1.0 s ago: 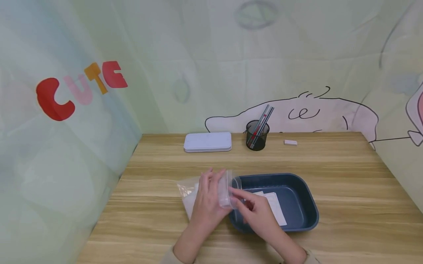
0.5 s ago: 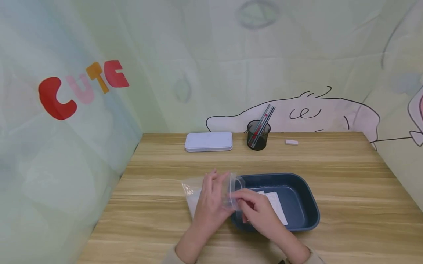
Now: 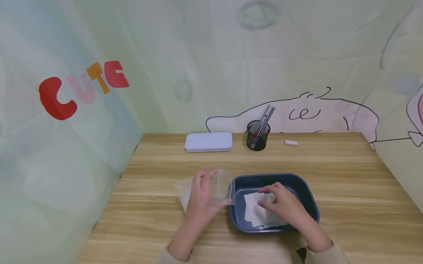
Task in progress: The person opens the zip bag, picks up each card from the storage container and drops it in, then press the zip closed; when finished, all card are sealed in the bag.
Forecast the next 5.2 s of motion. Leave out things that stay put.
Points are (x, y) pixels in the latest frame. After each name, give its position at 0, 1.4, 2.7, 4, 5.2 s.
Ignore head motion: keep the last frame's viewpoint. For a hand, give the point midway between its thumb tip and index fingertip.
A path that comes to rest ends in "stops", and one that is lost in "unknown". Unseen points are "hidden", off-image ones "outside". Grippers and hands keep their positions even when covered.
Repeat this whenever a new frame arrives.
white butterfly card: (264, 208) (259, 206) (242, 179) (228, 187) (223, 190)
right hand: (249, 195) (257, 192) (254, 180) (234, 191) (223, 194)

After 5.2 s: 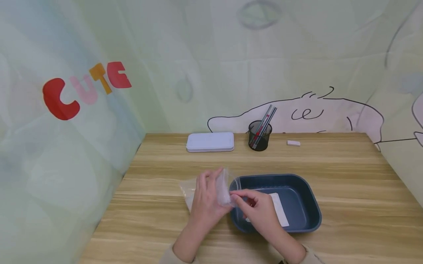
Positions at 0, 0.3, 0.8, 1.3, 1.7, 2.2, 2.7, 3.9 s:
white butterfly card: (259, 211) (259, 211) (259, 211) (261, 209) (262, 208) (264, 187) (250, 187) (231, 195)
left hand: (221, 184) (222, 185) (218, 185) (217, 185) (217, 185) (218, 185) (218, 188) (224, 193)
right hand: (224, 194) (229, 189) (260, 202) (264, 209) (265, 200) (270, 179) (260, 178) (235, 184)

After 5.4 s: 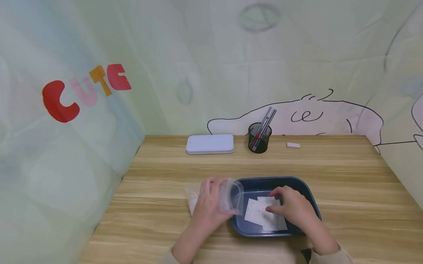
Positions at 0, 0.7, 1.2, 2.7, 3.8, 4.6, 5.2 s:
white butterfly card: (261, 213) (261, 213) (261, 213) (249, 194) (230, 199) hidden hidden
right hand: (258, 201) (264, 215) (264, 212) (260, 184) (236, 187) (224, 193) (257, 198)

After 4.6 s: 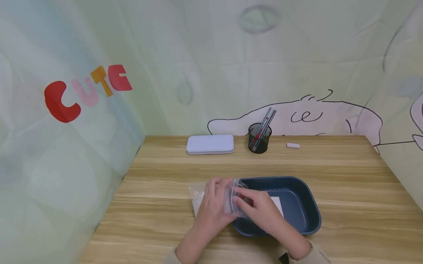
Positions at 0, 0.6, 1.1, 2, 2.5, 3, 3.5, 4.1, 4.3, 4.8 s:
white butterfly card: (275, 208) (275, 208) (269, 213) (269, 205) (270, 200) (260, 181) (252, 183) (238, 190) (234, 192) (228, 196)
left hand: (229, 195) (222, 191) (222, 191) (221, 190) (221, 190) (220, 189) (221, 190) (221, 190) (222, 191) (224, 191)
right hand: (224, 193) (257, 198) (266, 208) (270, 194) (273, 190) (269, 182) (264, 186) (249, 192) (244, 194) (233, 198)

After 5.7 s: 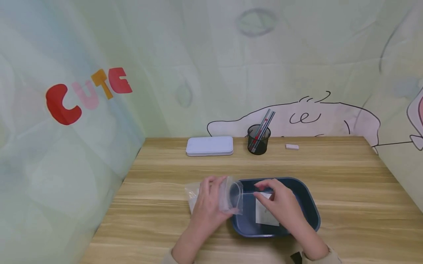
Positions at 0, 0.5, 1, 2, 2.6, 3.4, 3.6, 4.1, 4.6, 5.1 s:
white butterfly card: (266, 210) (266, 208) (266, 209) (265, 206) (256, 179) (236, 192) (234, 193) (227, 194) (223, 194) (225, 198)
right hand: (246, 190) (261, 205) (263, 207) (267, 195) (270, 183) (252, 194) (248, 196) (236, 194) (230, 194) (225, 196)

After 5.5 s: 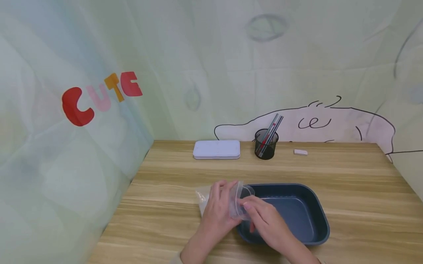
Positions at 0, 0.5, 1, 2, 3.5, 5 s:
clear zip bag: (223, 202) (220, 195) (244, 202) (258, 211) (248, 207) (238, 205)
left hand: (234, 197) (226, 187) (231, 188) (244, 196) (221, 192) (200, 187)
right hand: (232, 202) (233, 200) (241, 188) (250, 195) (258, 191) (259, 188)

